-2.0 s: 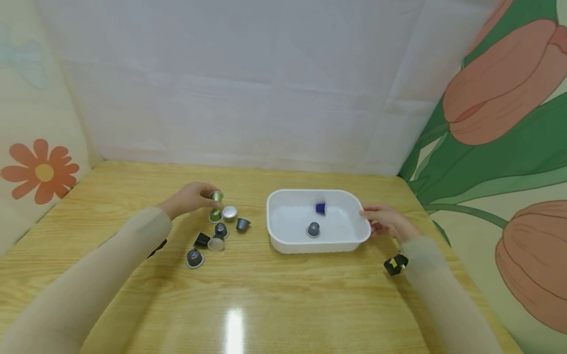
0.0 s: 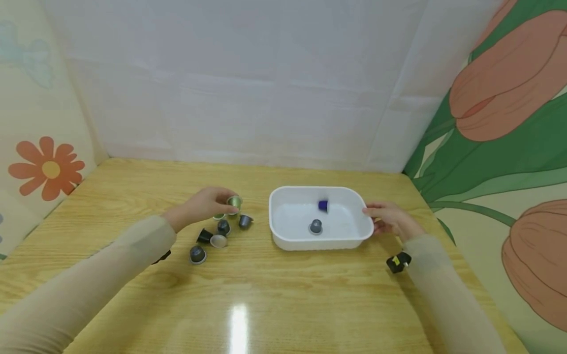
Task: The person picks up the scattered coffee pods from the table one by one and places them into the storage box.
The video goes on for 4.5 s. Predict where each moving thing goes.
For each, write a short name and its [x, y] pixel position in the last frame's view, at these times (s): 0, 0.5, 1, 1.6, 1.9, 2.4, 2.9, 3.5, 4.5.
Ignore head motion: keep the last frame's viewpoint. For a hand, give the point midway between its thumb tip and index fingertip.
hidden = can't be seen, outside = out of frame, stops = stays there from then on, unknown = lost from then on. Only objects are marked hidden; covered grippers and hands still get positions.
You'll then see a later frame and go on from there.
metallic green coffee pod: [235, 202] [246, 201] [254, 200] [268, 199] [275, 200] [285, 197] [293, 199] [300, 200] [300, 216]
left hand: [231, 204] [240, 204] [249, 203] [263, 203] [269, 204] [279, 202] [286, 203] [293, 205] [295, 206]

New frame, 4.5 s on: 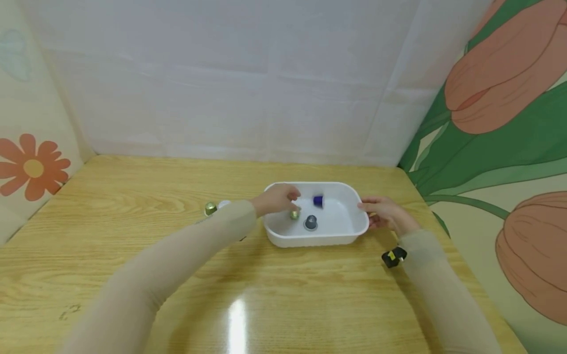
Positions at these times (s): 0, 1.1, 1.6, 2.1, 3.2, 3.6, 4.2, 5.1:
left hand: [289, 203] [248, 201] [235, 205] [220, 211] [199, 219] [191, 223] [183, 238] [183, 250]

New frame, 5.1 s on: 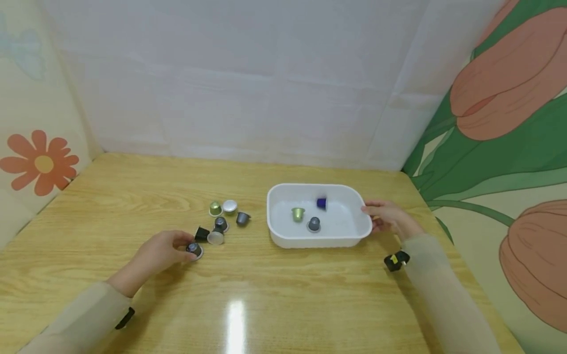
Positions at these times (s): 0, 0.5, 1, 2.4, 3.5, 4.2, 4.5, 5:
dark gray coffee pod: [194, 250] [193, 248] [190, 239] [238, 223] [259, 217] [275, 213] [281, 213] [289, 216]
left hand: [187, 248] [186, 247] [185, 237] [230, 222] [252, 215] [268, 210] [273, 211] [281, 215]

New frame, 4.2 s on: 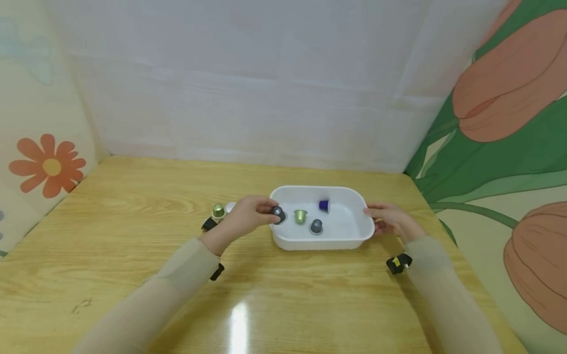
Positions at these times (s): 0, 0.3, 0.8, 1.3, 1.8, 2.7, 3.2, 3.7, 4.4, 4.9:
dark gray coffee pod: [277, 214] [283, 214] [291, 218] [297, 219] [301, 226] [295, 233] stops
left hand: [270, 212] [275, 212] [284, 217] [289, 220] [294, 225] [282, 216] [259, 216] [243, 216] [226, 211] [213, 215]

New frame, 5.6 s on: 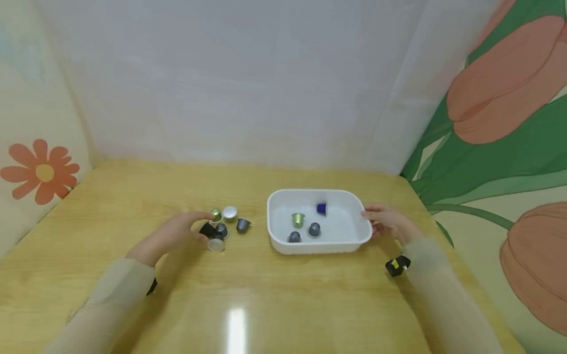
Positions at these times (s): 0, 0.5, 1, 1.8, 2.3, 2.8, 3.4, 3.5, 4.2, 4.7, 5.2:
black coffee pod: [207, 230] [207, 230] [207, 230] [223, 216] [236, 209] [249, 205] [265, 202] [267, 202] [281, 200] [291, 198] [292, 200]
left hand: [203, 228] [199, 230] [198, 230] [212, 214] [225, 208] [237, 204] [253, 202] [254, 201] [268, 200] [280, 200] [280, 202]

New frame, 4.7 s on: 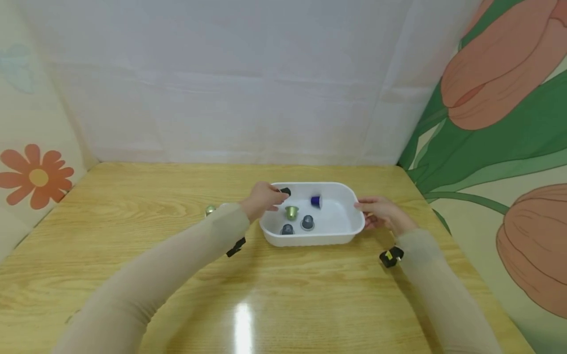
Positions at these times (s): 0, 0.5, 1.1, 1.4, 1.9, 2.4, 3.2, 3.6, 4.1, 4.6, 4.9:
black coffee pod: [284, 193] [286, 194] [315, 215] stops
left hand: [275, 195] [276, 197] [267, 193] [254, 192] [230, 196] [215, 206] [207, 221] [205, 226] [210, 235] stops

